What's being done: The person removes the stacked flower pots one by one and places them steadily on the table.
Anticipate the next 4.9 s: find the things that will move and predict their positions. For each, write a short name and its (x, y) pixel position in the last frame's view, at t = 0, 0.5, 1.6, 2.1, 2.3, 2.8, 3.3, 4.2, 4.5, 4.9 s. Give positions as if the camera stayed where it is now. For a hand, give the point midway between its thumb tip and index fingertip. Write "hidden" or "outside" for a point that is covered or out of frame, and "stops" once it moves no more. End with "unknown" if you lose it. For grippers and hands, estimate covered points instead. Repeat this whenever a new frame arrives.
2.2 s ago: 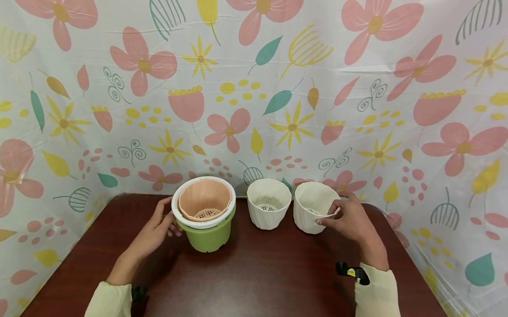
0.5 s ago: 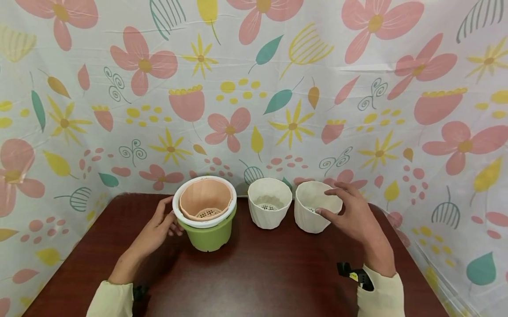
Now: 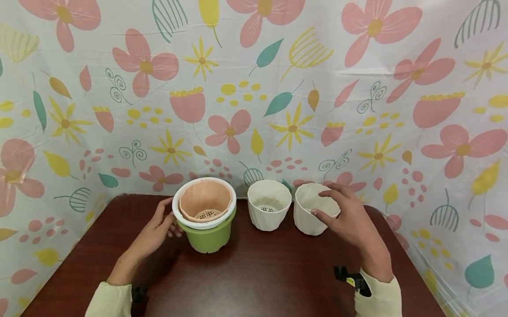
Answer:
right hand: (325, 205) (320, 205) (307, 201) (297, 200) (293, 200) (283, 201) (272, 203) (251, 206) (244, 208) (238, 210)

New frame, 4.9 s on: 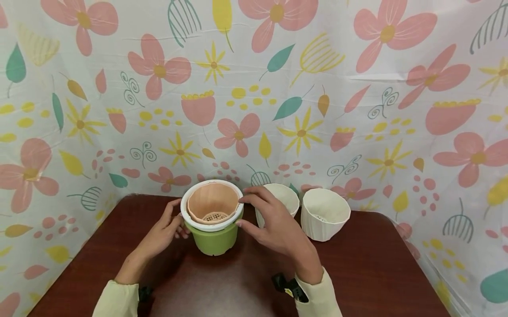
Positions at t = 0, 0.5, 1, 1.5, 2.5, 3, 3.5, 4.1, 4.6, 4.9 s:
right hand: (246, 213) (241, 214) (241, 211) (239, 211) (234, 217) stops

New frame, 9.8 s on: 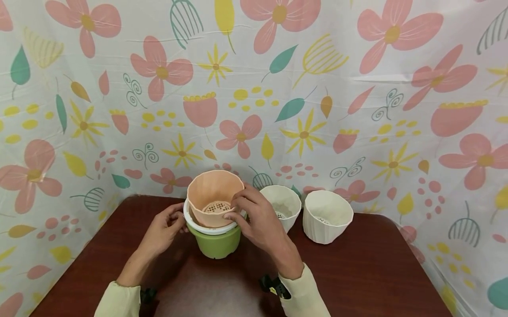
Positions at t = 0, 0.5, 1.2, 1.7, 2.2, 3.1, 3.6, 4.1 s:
peach plastic flower pot: (216, 198) (216, 196) (217, 195) (218, 193) (222, 191) (230, 186) (237, 186) (243, 187)
right hand: (236, 212) (236, 211) (238, 211) (239, 211) (243, 210) (252, 210) (257, 211) (262, 212)

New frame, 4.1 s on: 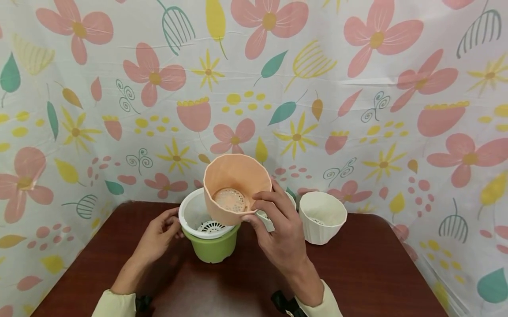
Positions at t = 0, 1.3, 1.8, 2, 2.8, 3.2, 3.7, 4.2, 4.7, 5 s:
peach plastic flower pot: (237, 189) (254, 192) (262, 191) (264, 192) (274, 193) (281, 193) (291, 193) (296, 193) (309, 196) (320, 195)
right hand: (256, 213) (272, 217) (280, 216) (283, 216) (293, 218) (299, 218) (309, 217) (313, 218) (327, 220) (337, 220)

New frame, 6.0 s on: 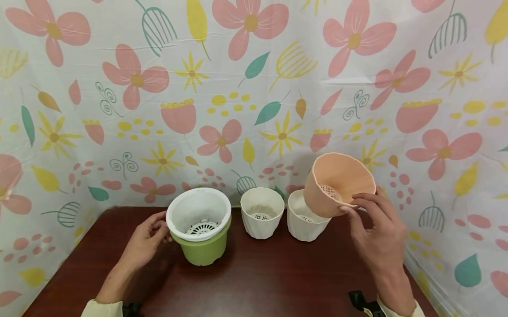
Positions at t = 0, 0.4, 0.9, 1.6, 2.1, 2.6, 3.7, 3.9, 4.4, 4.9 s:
peach plastic flower pot: (338, 185) (350, 183) (363, 180) (372, 186) (372, 190) (371, 193) (363, 203) (361, 204) (360, 208) (359, 210)
right hand: (356, 204) (365, 201) (380, 198) (385, 202) (386, 202) (385, 205) (376, 215) (374, 215) (371, 217) (370, 219)

